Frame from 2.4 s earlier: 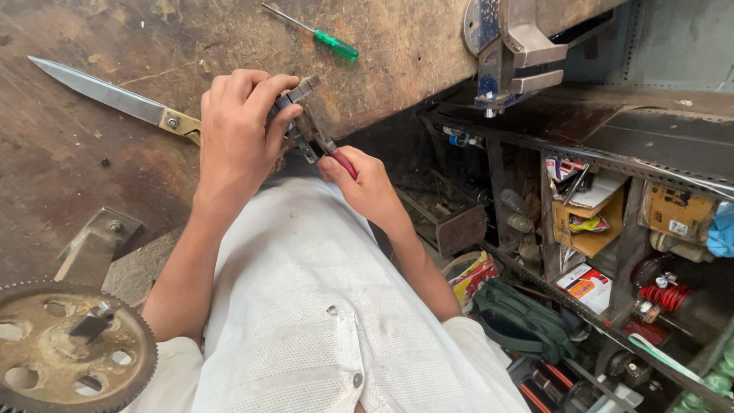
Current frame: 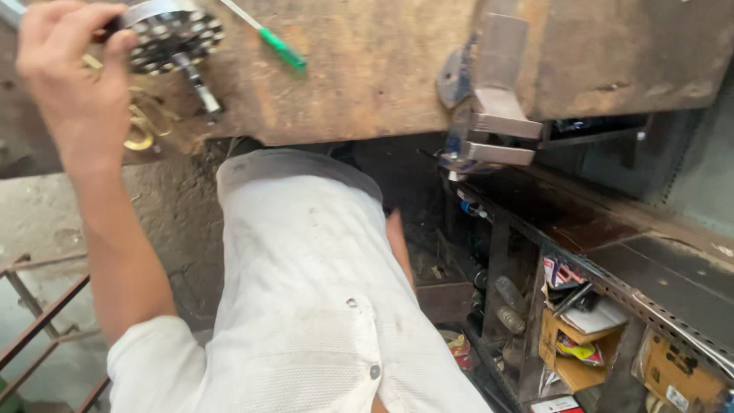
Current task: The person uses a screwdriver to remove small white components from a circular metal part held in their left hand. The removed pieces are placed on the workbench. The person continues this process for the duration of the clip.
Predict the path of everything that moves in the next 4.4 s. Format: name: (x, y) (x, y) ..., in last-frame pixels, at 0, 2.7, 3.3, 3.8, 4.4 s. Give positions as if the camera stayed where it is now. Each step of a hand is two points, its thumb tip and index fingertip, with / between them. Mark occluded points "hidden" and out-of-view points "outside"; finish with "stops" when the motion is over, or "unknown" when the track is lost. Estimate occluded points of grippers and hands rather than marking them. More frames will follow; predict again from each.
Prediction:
circular metal stator with shaft: (170, 37) (116, 45) (109, 30) (127, 42) (118, 24)
green-handled screwdriver: (264, 33) (128, 76) (129, 71) (101, 40) (168, 78)
left hand: (122, 52)/(100, 29) (125, 37)/(123, 32) (123, 41)/(99, 18) (138, 59)/(117, 19) (125, 39)/(106, 1)
right hand: (384, 198)/(398, 192) (177, 100)/(149, 70) (186, 100)/(137, 56) (175, 91)/(148, 49) (200, 83)/(188, 48)

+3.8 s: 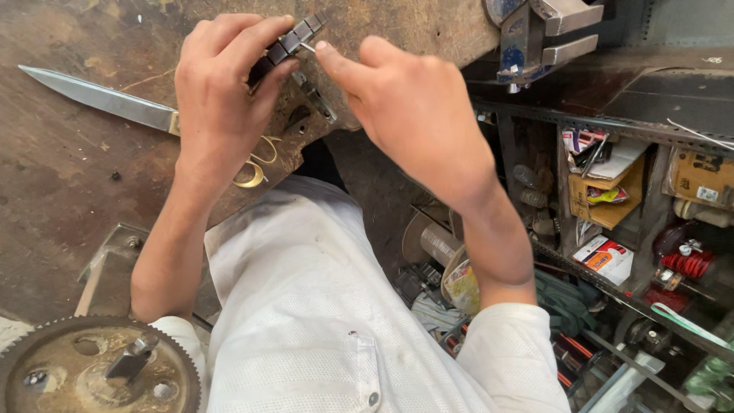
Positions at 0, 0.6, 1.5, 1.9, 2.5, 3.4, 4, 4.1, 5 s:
circular metal stator with shaft: (282, 49) (272, 30) (265, 21) (271, 31) (272, 35) (266, 22) (269, 45) (270, 53) (252, 40)
green-handled screwdriver: (314, 52) (389, 70) (321, 70) (316, 57) (310, 40) (339, 71) (315, 39) (316, 43) (331, 65)
left hand: (286, 67)/(279, 25) (271, 47)/(267, 7) (261, 35)/outside (269, 49)/(272, 8) (268, 54)/(277, 6) (259, 27)/outside (277, 64)/(270, 12) (276, 71)/(270, 16) (256, 42)/(243, 4)
right hand: (351, 88)/(323, 50) (374, 71)/(371, 35) (315, 87)/(302, 41) (319, 80)/(296, 28) (343, 59)/(319, 31) (329, 68)/(319, 53) (287, 52)/(293, 38) (288, 52)/(292, 38) (320, 70)/(324, 20)

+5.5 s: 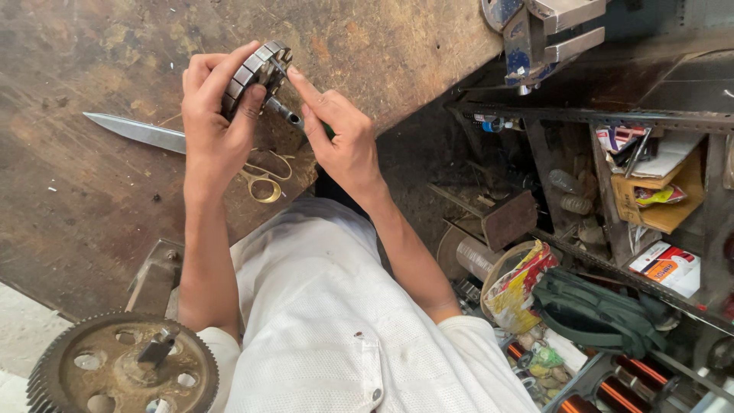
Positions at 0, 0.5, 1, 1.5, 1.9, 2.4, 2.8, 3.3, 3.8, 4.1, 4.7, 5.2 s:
circular metal stator with shaft: (257, 80) (252, 82) (258, 79) (275, 95) (270, 52) (281, 18) (281, 38) (216, 61) (209, 66) stops
green-handled screwdriver: (298, 83) (286, 89) (295, 84) (303, 79) (315, 16) (332, 1) outside (281, 11) (241, 8) (247, 3) (259, 38) (241, 51)
left hand: (263, 87)/(253, 50) (259, 84)/(243, 54) (267, 85)/(256, 55) (293, 99)/(280, 69) (289, 50)/(264, 24) (289, 39)/outside (289, 52)/(266, 9) (234, 76)/(146, 40) (227, 66)/(178, 31) (203, 70)/(174, 65) (204, 70)/(178, 65) (217, 72)/(181, 59)
right hand: (307, 108)/(295, 66) (301, 114)/(282, 74) (320, 100)/(281, 56) (338, 86)/(327, 79) (322, 25)/(306, 17) (294, 8)/outside (291, 21)/outside (275, 43)/(261, 6) (222, 48)/(188, 10) (266, 12)/outside (246, 53)/(189, 27) (254, 51)/(190, 36)

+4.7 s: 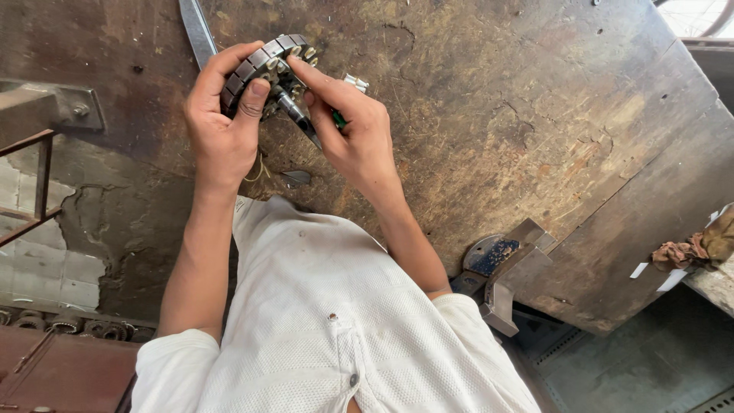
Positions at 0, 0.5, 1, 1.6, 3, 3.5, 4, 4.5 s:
circular metal stator with shaft: (267, 77) (271, 83) (278, 90) (293, 97) (272, 87) (283, 80) (280, 81) (291, 86)
green-handled screwdriver: (330, 110) (310, 105) hidden hidden (339, 124) (338, 128) (338, 132) (406, 162)
left hand: (270, 82)/(258, 50) (277, 96)/(264, 54) (290, 102)/(274, 65) (313, 110)/(295, 71) (277, 90)/(268, 47) (287, 94)/(276, 48) (282, 95)/(272, 53) (298, 100)/(285, 59)
right hand: (312, 102)/(295, 54) (318, 109)/(288, 64) (320, 117)/(297, 65) (348, 85)/(330, 74) (332, 123)/(317, 72) (326, 121)/(306, 67) (324, 119)/(304, 67) (324, 109)/(315, 63)

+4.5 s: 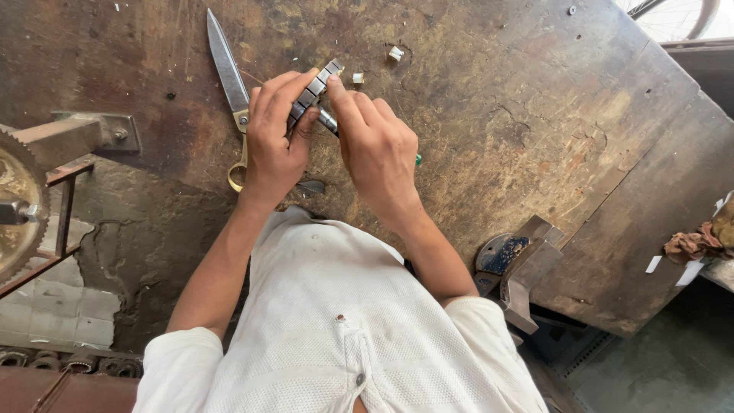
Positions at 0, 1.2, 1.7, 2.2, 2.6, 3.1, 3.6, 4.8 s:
circular metal stator with shaft: (312, 96) (313, 91) (295, 94) (294, 85) (300, 84) (305, 84) (307, 83) (306, 76)
green-handled screwdriver: (413, 156) (357, 105) (382, 140) (361, 154) (356, 139) hidden hidden (366, 115)
left hand: (318, 108)/(307, 74) (321, 109)/(307, 70) (299, 112)/(279, 56) (302, 81)/(289, 52) (315, 91)/(298, 59) (318, 90)/(304, 57) (321, 88)/(306, 55) (320, 81)/(307, 46)
right hand: (340, 115)/(333, 74) (325, 94)/(334, 70) (387, 89)/(375, 74) (348, 139)/(338, 102) (334, 122)/(324, 75) (345, 119)/(330, 72) (350, 108)/(338, 85) (349, 105)/(337, 58)

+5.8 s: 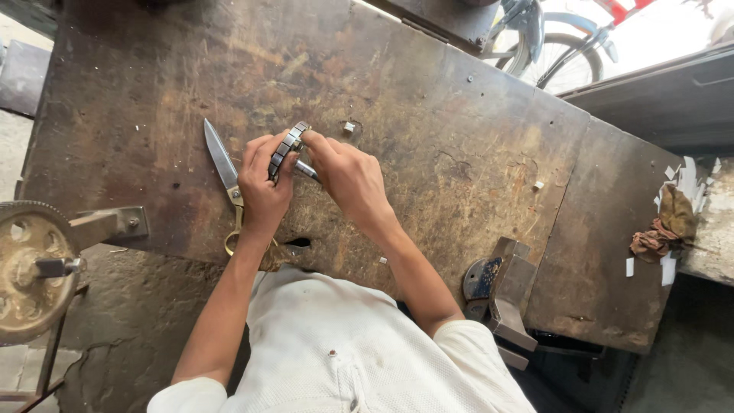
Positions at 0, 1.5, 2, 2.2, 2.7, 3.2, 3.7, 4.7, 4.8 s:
circular metal stator with shaft: (288, 150) (282, 161) (250, 159) (270, 146) (274, 151) (276, 146) (292, 151) (305, 153) (303, 149)
green-handled screwdriver: hidden (311, 165) (326, 169) (317, 177) (316, 179) (319, 176) (328, 165) (350, 143) (357, 140)
left hand: (296, 149)/(284, 130) (284, 174)/(270, 141) (257, 160)/(247, 132) (277, 153)/(267, 128) (285, 155)/(275, 132) (287, 149)/(275, 127) (300, 154)/(291, 133) (314, 156)/(306, 135) (313, 155)/(303, 131)
right hand: (314, 158)/(306, 134) (299, 170)/(305, 158) (324, 169)/(317, 141) (311, 171)/(301, 144) (308, 177)/(292, 143) (313, 175)/(298, 140) (315, 171)/(307, 142) (338, 149)/(336, 137) (334, 146)/(333, 136)

